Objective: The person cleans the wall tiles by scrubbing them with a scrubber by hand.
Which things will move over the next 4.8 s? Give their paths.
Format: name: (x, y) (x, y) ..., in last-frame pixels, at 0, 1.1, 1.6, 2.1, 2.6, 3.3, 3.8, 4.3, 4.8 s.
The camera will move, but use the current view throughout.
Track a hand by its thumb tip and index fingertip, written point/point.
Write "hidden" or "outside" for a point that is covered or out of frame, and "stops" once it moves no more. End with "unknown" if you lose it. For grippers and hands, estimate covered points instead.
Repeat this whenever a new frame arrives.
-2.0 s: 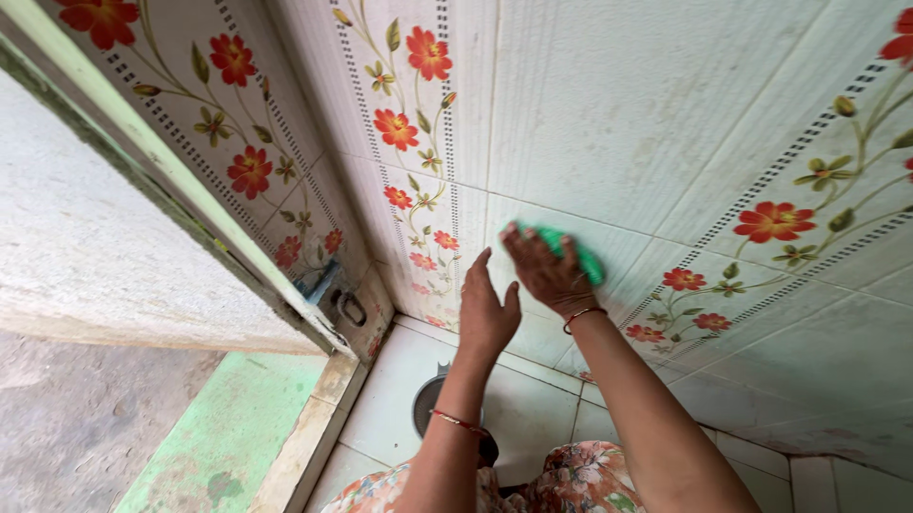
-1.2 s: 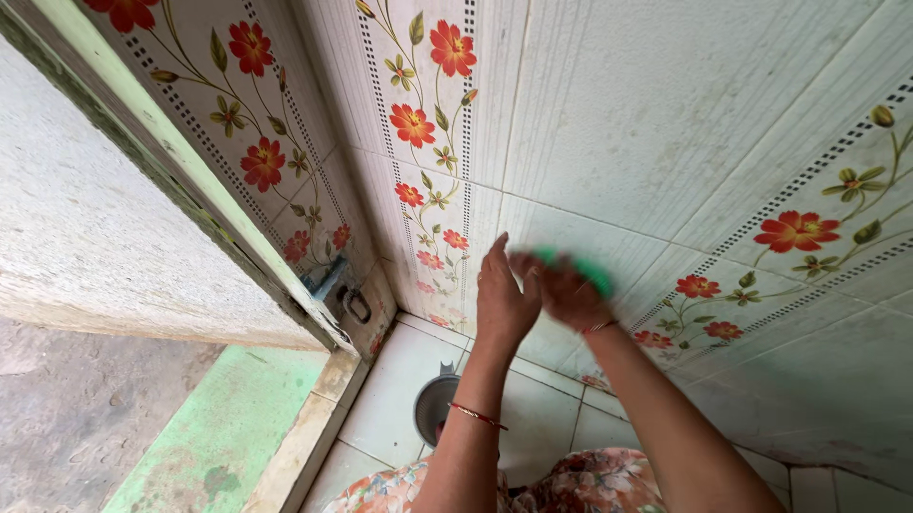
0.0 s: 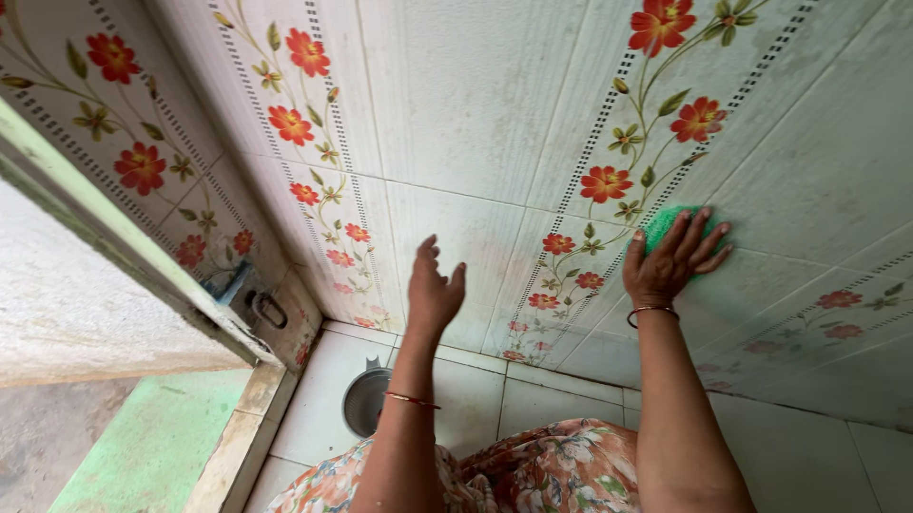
green scrubber: (676, 232) (555, 248) (687, 231) (549, 229) (488, 259) (623, 249) (547, 256) (660, 223) (543, 245)
left hand: (462, 266)/(432, 236) (463, 259)/(434, 233) (430, 270)/(399, 244) (431, 273)/(402, 247) (454, 269)/(427, 242) (447, 279)/(419, 252) (447, 276)/(418, 249) (437, 278)/(409, 250) (448, 278)/(420, 250)
right hand: (637, 231)/(682, 208) (519, 252)/(509, 229) (677, 216)/(737, 214) (510, 228)/(538, 201) (459, 265)/(435, 245) (579, 248)/(604, 222) (508, 261)/(489, 241) (644, 214)/(703, 201) (515, 246)/(521, 217)

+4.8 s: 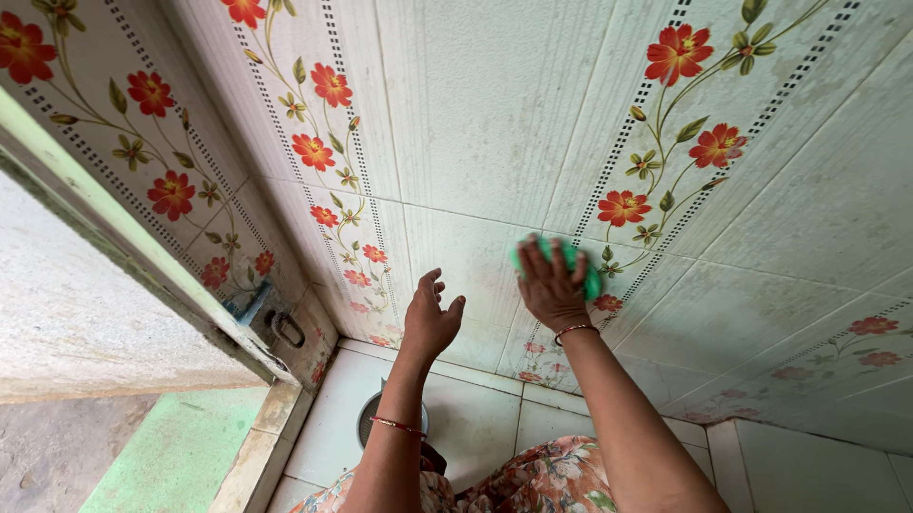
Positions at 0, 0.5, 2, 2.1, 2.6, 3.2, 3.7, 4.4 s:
green scrubber: (558, 266) (615, 241) (512, 261) (522, 254) (606, 240) (506, 302) (437, 407) (467, 188)
left hand: (463, 299)/(435, 271) (465, 299)/(438, 271) (420, 318)/(392, 288) (414, 316)/(385, 286) (415, 318)/(386, 292) (416, 288)/(395, 273) (412, 278)/(391, 263) (391, 263)/(371, 249)
right hand: (529, 267)/(535, 238) (574, 234)/(616, 207) (492, 265)/(455, 252) (499, 256)/(468, 240) (573, 236)/(602, 209) (482, 323)/(462, 322) (372, 408)/(365, 402) (483, 212)/(465, 184)

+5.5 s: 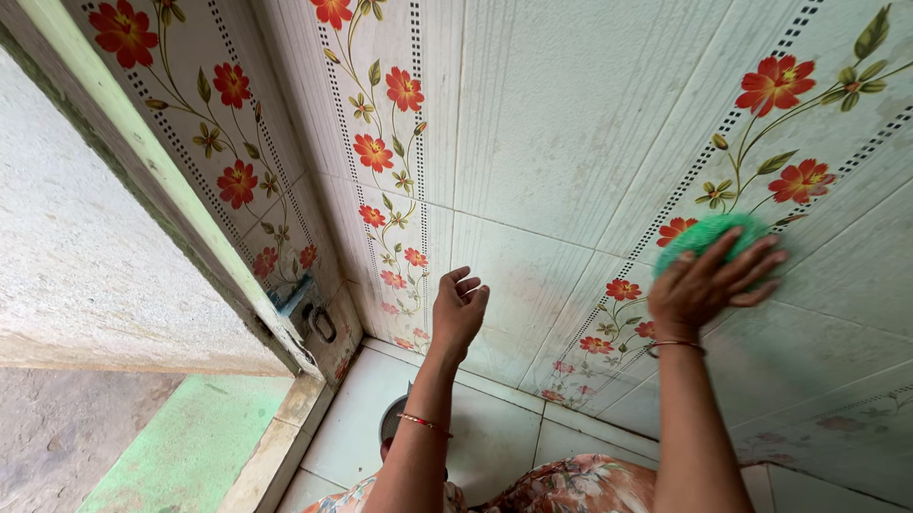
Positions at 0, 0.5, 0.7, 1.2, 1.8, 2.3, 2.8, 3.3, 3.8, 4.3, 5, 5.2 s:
green scrubber: (709, 245) (541, 305) (571, 257) (716, 255) (755, 245) (629, 237) (776, 254) (597, 258) (624, 252) (461, 190) (404, 222) (527, 246)
left hand: (486, 288)/(468, 271) (490, 294)/(471, 275) (493, 295)/(475, 278) (497, 301)/(480, 284) (499, 308)/(482, 288) (478, 306)/(462, 287) (482, 307)/(464, 288) (547, 306)/(535, 281) (678, 291)/(630, 248) (532, 211)/(487, 192) (453, 221)/(422, 216) (572, 291)/(552, 260)
right hand: (683, 251)/(732, 224) (532, 309)/(497, 292) (562, 268)/(546, 242) (672, 255)/(732, 240) (712, 249)/(762, 219) (585, 248)/(609, 209) (746, 248)/(817, 237) (595, 270)/(569, 236) (650, 280)/(693, 244) (628, 279)/(674, 248) (619, 294)/(656, 253) (656, 283)/(683, 254)

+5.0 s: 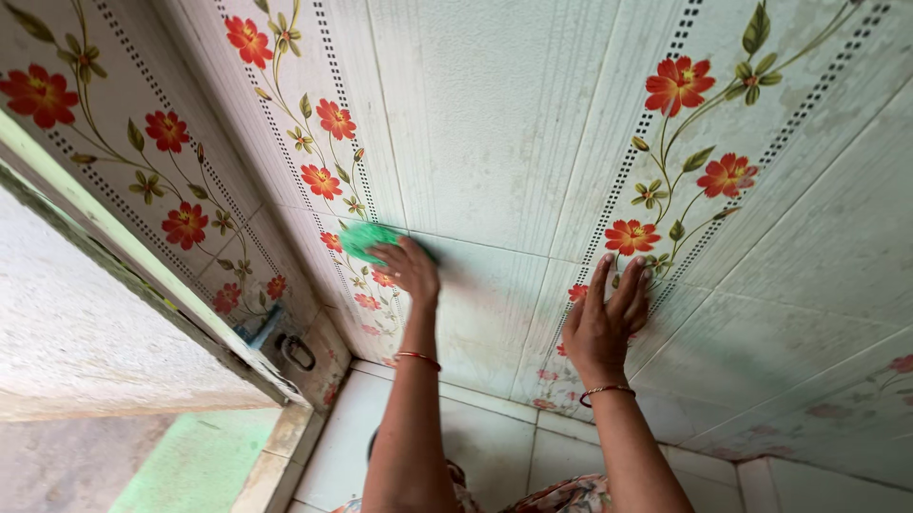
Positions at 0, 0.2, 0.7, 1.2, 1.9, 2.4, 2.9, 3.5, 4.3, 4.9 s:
green scrubber: (371, 242) (494, 258) (401, 244) (521, 327) (441, 316) (472, 294) (468, 304) (391, 303) (350, 301) (559, 385)
left hand: (419, 238)/(390, 235) (541, 300)/(520, 271) (449, 256)/(405, 246) (493, 318)/(515, 314) (431, 296)/(437, 309) (445, 271)/(466, 267) (474, 284)/(472, 289) (391, 287)/(405, 285) (350, 291)/(362, 284) (542, 363)/(574, 351)
right hand: (580, 302)/(610, 259) (611, 289)/(635, 258) (607, 289)/(653, 265) (591, 280)/(647, 260) (595, 282)/(648, 261) (601, 287)/(648, 264) (599, 286)/(647, 261) (604, 285)/(653, 263) (596, 290)/(651, 270) (590, 293)/(647, 276)

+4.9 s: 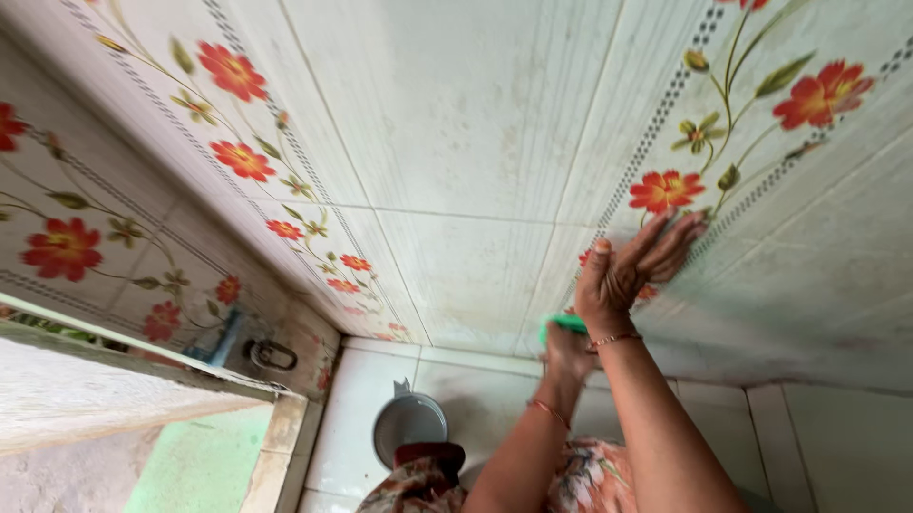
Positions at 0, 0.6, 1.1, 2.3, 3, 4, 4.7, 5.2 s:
green scrubber: (566, 331) (485, 333) (461, 304) (833, 202) hidden outside outside outside
left hand: (546, 309)/(580, 292) (462, 311)/(487, 300) (447, 285)/(465, 272) (586, 250)/(624, 193) (559, 231)/(521, 156) (560, 227)/(534, 157) stops
right hand: (604, 243)/(675, 212) (605, 249)/(673, 210) (621, 252)/(667, 207) (905, 178)/outside unknown

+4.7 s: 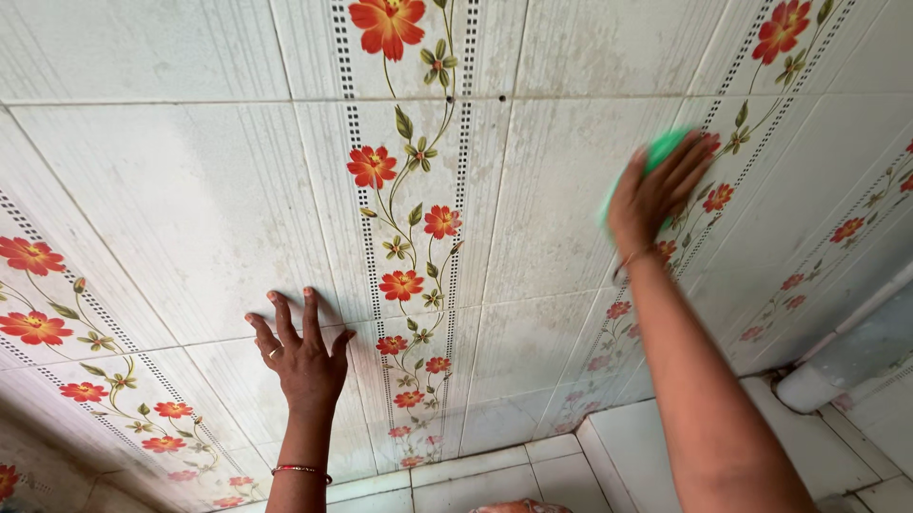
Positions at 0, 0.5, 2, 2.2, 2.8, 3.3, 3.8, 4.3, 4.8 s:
green scrubber: (651, 171) (623, 188) outside (343, 182) (376, 200) (401, 214) (603, 94) (562, 323) (521, 264)
left hand: (349, 334)/(310, 290) (350, 333)/(310, 292) (325, 351)/(299, 298) (321, 350)/(295, 298) (325, 350)/(295, 298) (307, 358)/(295, 304) (319, 361)/(301, 309) (346, 358)/(307, 307) (338, 350)/(302, 306)
right hand: (646, 145)/(706, 129) (614, 170)/(666, 144) (388, 10)/outside (303, 226)/(256, 183) outside (357, 244)/(341, 196) (560, 108)/(601, 57) (561, 300)/(588, 296) (492, 261)/(537, 241)

